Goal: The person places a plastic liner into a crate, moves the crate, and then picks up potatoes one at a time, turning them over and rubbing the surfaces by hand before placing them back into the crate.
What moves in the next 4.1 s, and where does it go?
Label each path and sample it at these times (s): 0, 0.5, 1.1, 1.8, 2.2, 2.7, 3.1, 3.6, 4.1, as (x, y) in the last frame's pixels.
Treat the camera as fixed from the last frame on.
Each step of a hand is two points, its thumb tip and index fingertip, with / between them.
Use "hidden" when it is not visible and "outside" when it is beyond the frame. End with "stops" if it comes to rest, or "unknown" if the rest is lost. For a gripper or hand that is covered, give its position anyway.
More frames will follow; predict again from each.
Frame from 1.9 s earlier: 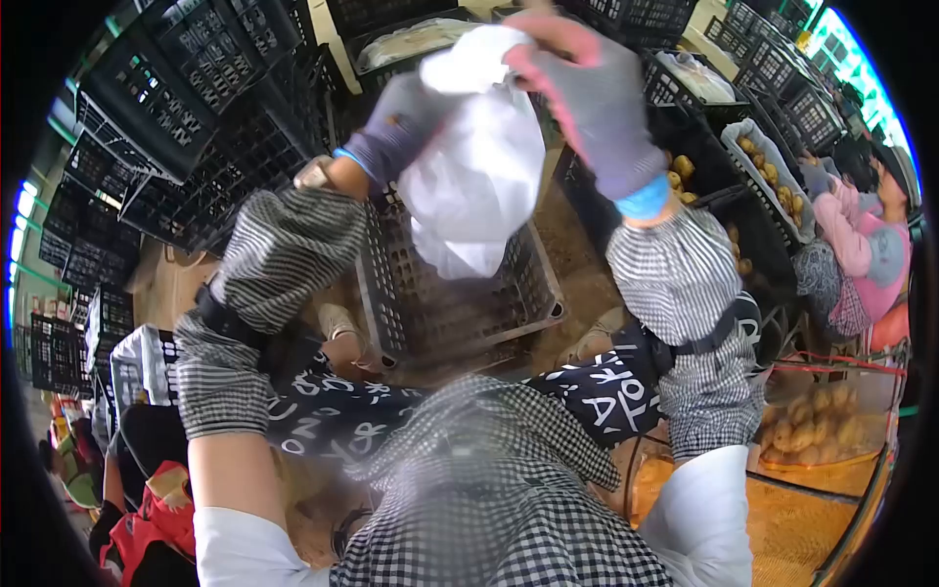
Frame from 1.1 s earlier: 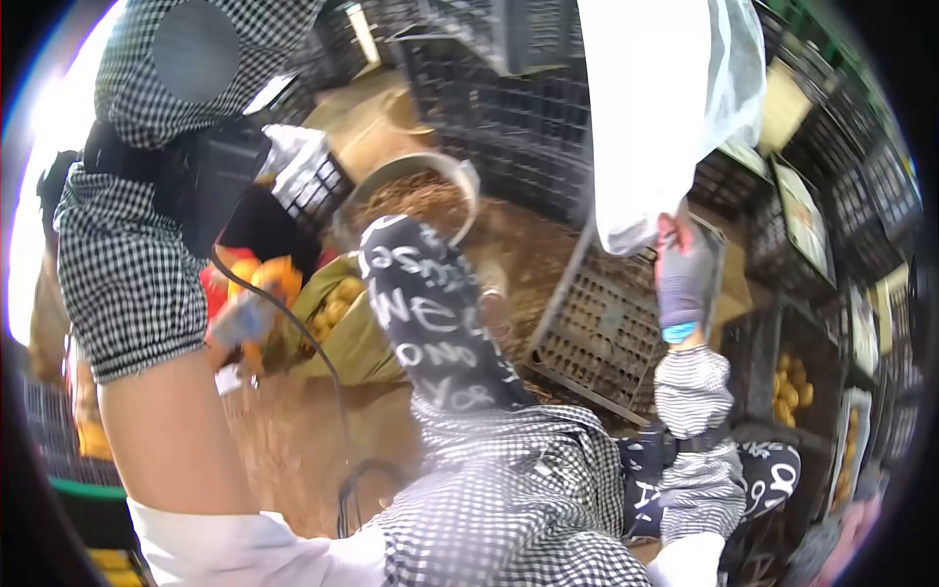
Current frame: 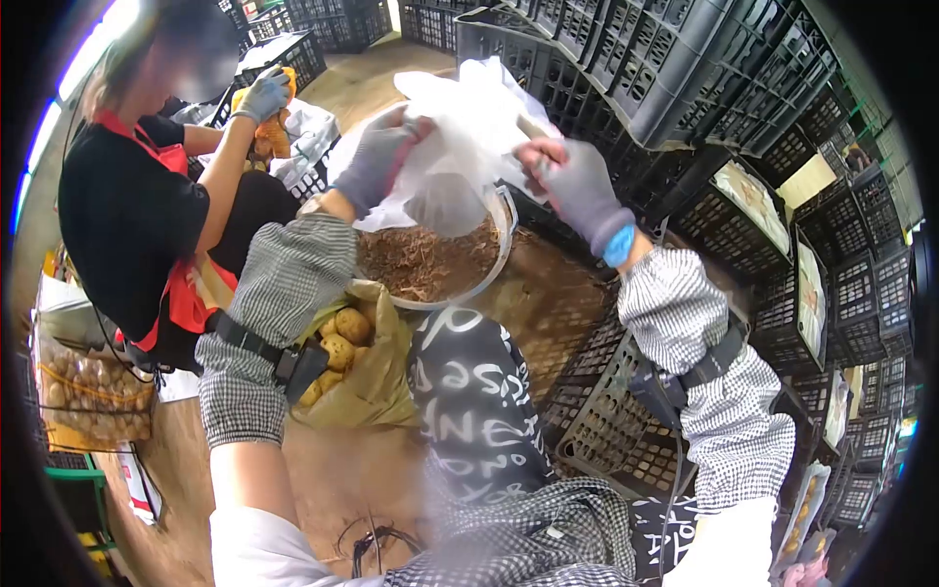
white plastic liner bag: (448, 147) (449, 112) (423, 160) (405, 117) (399, 133) (410, 138) (399, 105) (387, 56) (387, 85)
small knife: (531, 132) (487, 166) (477, 103) hidden hidden hidden (438, 26) (472, 28) (519, 34)
left hand: (425, 120)/(433, 117) (367, 97)/(402, 94) (372, 125)/(373, 124) (332, 96)/(332, 117) (418, 121)/(395, 97) (401, 86)/(389, 88) (401, 106)/(337, 82) (434, 84)/(336, 59) (352, 99)/(359, 98)
right hand: (522, 156)/(517, 159) (459, 210)/(464, 192) (473, 148)/(475, 151) (450, 68)/(464, 68) (403, 76)/(421, 69) (446, 93)/(449, 106) (431, 49)/(442, 57) outside/(430, 5) (523, 79)/(498, 68)

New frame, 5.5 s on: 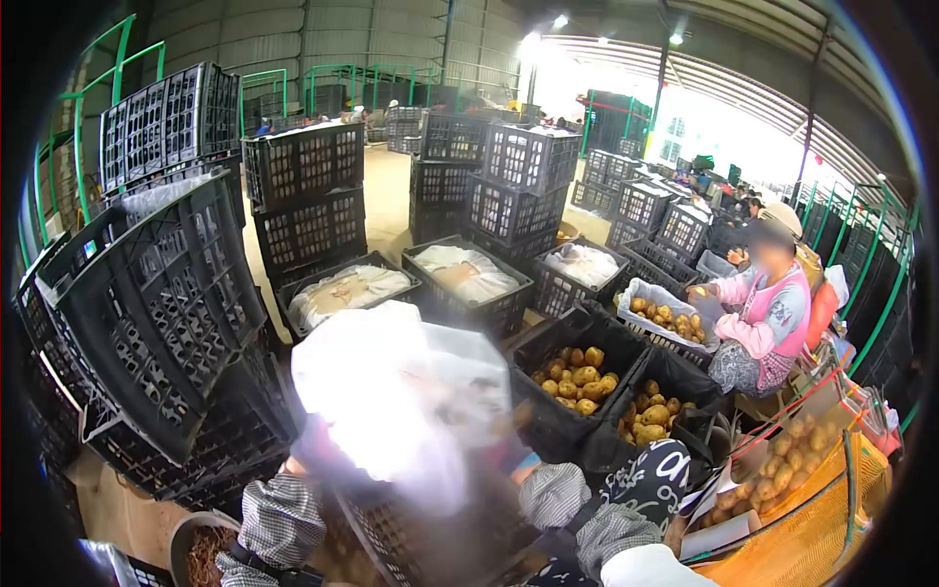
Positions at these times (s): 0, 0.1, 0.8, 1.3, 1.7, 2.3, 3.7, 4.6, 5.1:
white plastic liner bag: (399, 396) (420, 399) (422, 377) (441, 402) (605, 407) hidden hidden hidden hidden
empty black plastic crate: (433, 525) (433, 525) (433, 525) (433, 525) (489, 525) (464, 476) (429, 450) (473, 203) outside
left hand: (350, 413)/(363, 393) (370, 398)/(382, 377) (418, 420)/(419, 379) (422, 410)/(432, 391) (494, 479)/(525, 445) (558, 494)/(540, 478) (501, 450)/(499, 441) (569, 22)/(552, 33) unknown
right hand: (492, 398)/(489, 391) (482, 399)/(478, 392) (418, 412)/(416, 400) (467, 432)/(451, 419) (619, 429)/(618, 407) unknown

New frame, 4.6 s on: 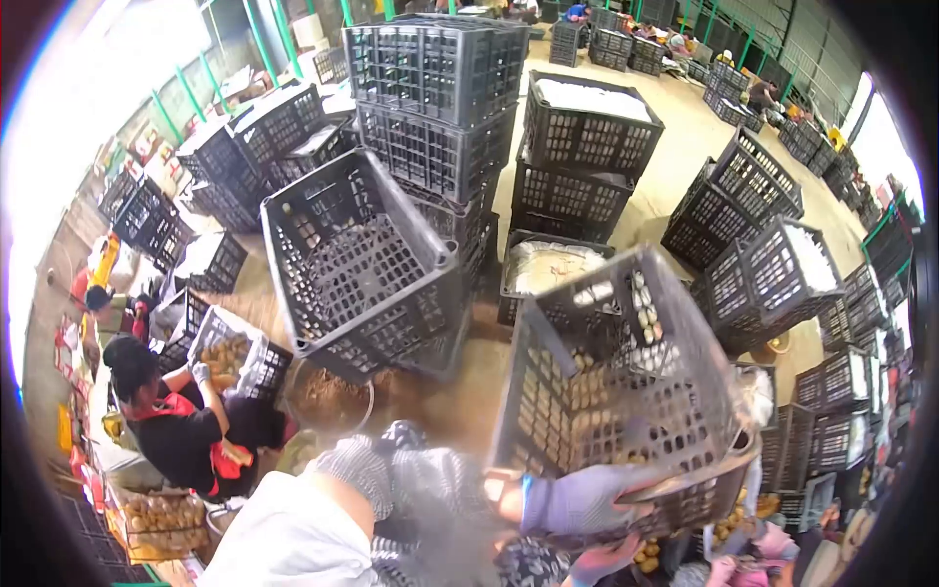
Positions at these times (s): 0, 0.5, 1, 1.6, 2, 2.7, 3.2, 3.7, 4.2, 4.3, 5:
empty black plastic crate: (624, 389) (444, 76) (360, 123) (316, 154) (303, 172) (365, 231) (371, 201) (323, 183) (314, 209) (314, 205) (304, 188)
right hand: (594, 494)/(603, 487) (600, 181)/(602, 167) unknown

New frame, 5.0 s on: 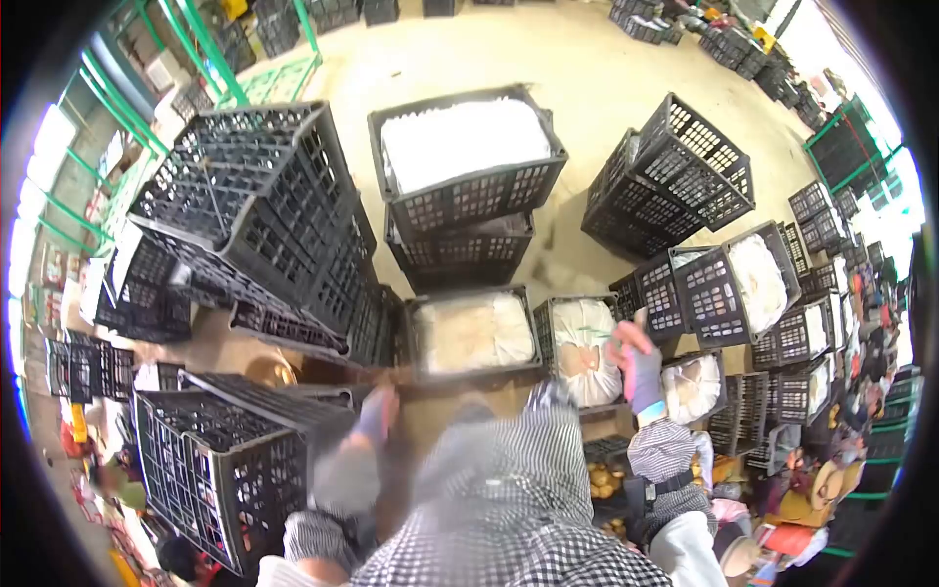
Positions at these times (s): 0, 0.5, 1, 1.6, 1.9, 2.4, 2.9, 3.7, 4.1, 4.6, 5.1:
black crate filled with potatoes: (467, 158) (467, 158) (467, 158) (467, 158) (467, 158) (467, 158) (464, 177) (526, 212) (524, 216) (504, 317) (533, 547)
white plastic liner bag: (464, 142) (464, 142) (464, 142) (464, 142) (468, 141) (474, 138) (460, 172) (526, 205) (527, 214) (509, 321) (539, 554)
small knife: (640, 320) (618, 175) (508, 137) (501, 144) (497, 139) hidden hidden hidden hidden hidden hidden
thin red string: hidden hidden hidden (468, 129) (468, 129) (458, 145) (449, 160) (533, 205) (540, 194) (517, 294) (556, 548)
left hand: (391, 397)/(392, 403) (403, 181)/(405, 176) (493, 150)/(485, 132) (488, 153)/(489, 134) (466, 130)/(472, 121) (464, 122)/(463, 120) (386, 155)/(378, 163) (471, 240)/(480, 244) (485, 268)/(489, 278) (538, 440)/(542, 434) (681, 569)/(671, 565)
right hand: (628, 346)/(626, 325) (612, 199)/(603, 183) (525, 144)/(518, 142) (517, 151)/(506, 146) (514, 147)/(505, 143) (510, 148)/(503, 146) (539, 112)/(542, 109) (566, 131)/(568, 134) (560, 126)/(565, 127) (492, 198)/(502, 199) outside

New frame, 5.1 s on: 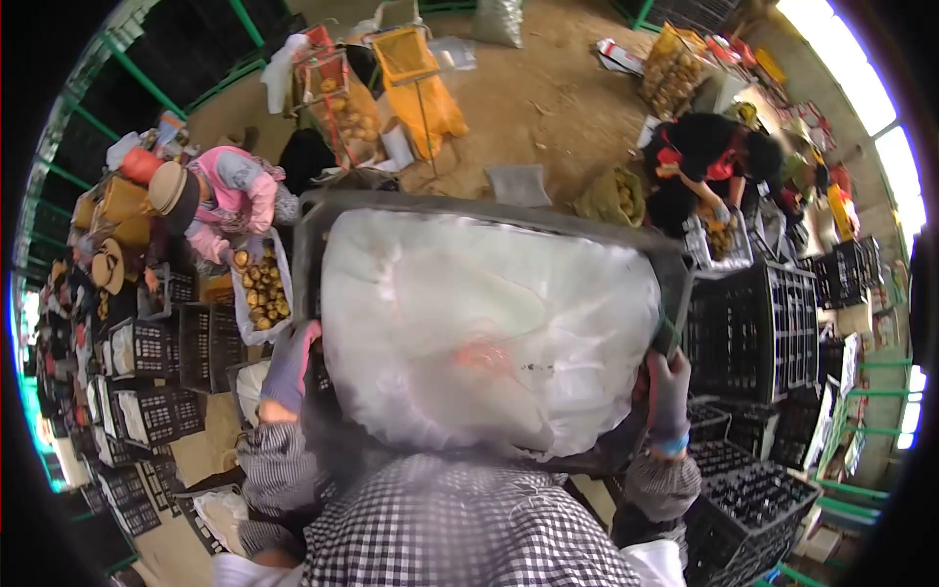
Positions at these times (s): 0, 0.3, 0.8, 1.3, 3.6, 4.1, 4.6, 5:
black crate filled with potatoes: (491, 335) (441, 265) (431, 272) (444, 212) (511, 297) stops
white plastic liner bag: (489, 335) (438, 259) (429, 276) (443, 213) (516, 303) stops
low stool with gray cushion: (516, 185) hidden hidden hidden hidden hidden (514, 194) (511, 209)
thin red string: (478, 357) (441, 270) (441, 264) (448, 193) (516, 310) stops
left hand: (312, 329)/(326, 329) (328, 363)/(339, 362) (474, 409)/(476, 406) (553, 258)/(554, 254) unknown
right hand: (652, 351)/(647, 350) (551, 168)/(545, 165) (406, 142)/(407, 141) (355, 152)/(356, 149) unknown

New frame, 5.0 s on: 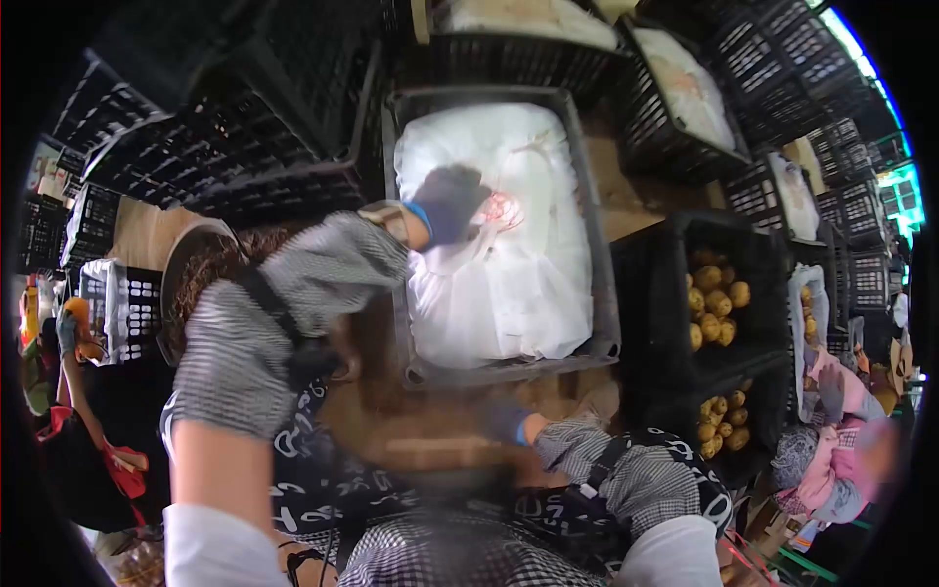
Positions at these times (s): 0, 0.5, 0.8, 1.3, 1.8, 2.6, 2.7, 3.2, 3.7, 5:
white plastic liner bag: (496, 235) (496, 235) (496, 235) (478, 298) (463, 347) (458, 434) (456, 438) (463, 349) (474, 268) (425, 489)
white paper cover sheet: hidden hidden hidden hidden hidden (481, 300) (481, 300) (481, 300) (481, 300) (577, 170)
small knife: hidden (506, 412) (536, 369) (480, 425) (509, 435) (557, 449) (562, 423) (583, 266) (585, 130) hidden
thin red string: (499, 213) (439, 128) hidden hidden hidden hidden hidden hidden hidden hidden
left hand: (476, 228)/(480, 201) (312, 74)/(431, 127) (480, 365)/(472, 313) (417, 463)/(406, 446) (472, 542)/(483, 522) (332, 467)/(352, 444) (346, 480)/(360, 454) (457, 318)/(462, 292) (436, 116)/(431, 117) (208, 62)/(404, 13)
right hand: (480, 427)/(481, 420) (514, 442)/(509, 429) (526, 403)/(530, 384) (483, 453)/(489, 443) (560, 405)/(535, 381) (571, 485)/(559, 470) (572, 490)/(558, 475) (557, 309)/(539, 286) (559, 157)/(576, 149) (793, 232)/(721, 167)

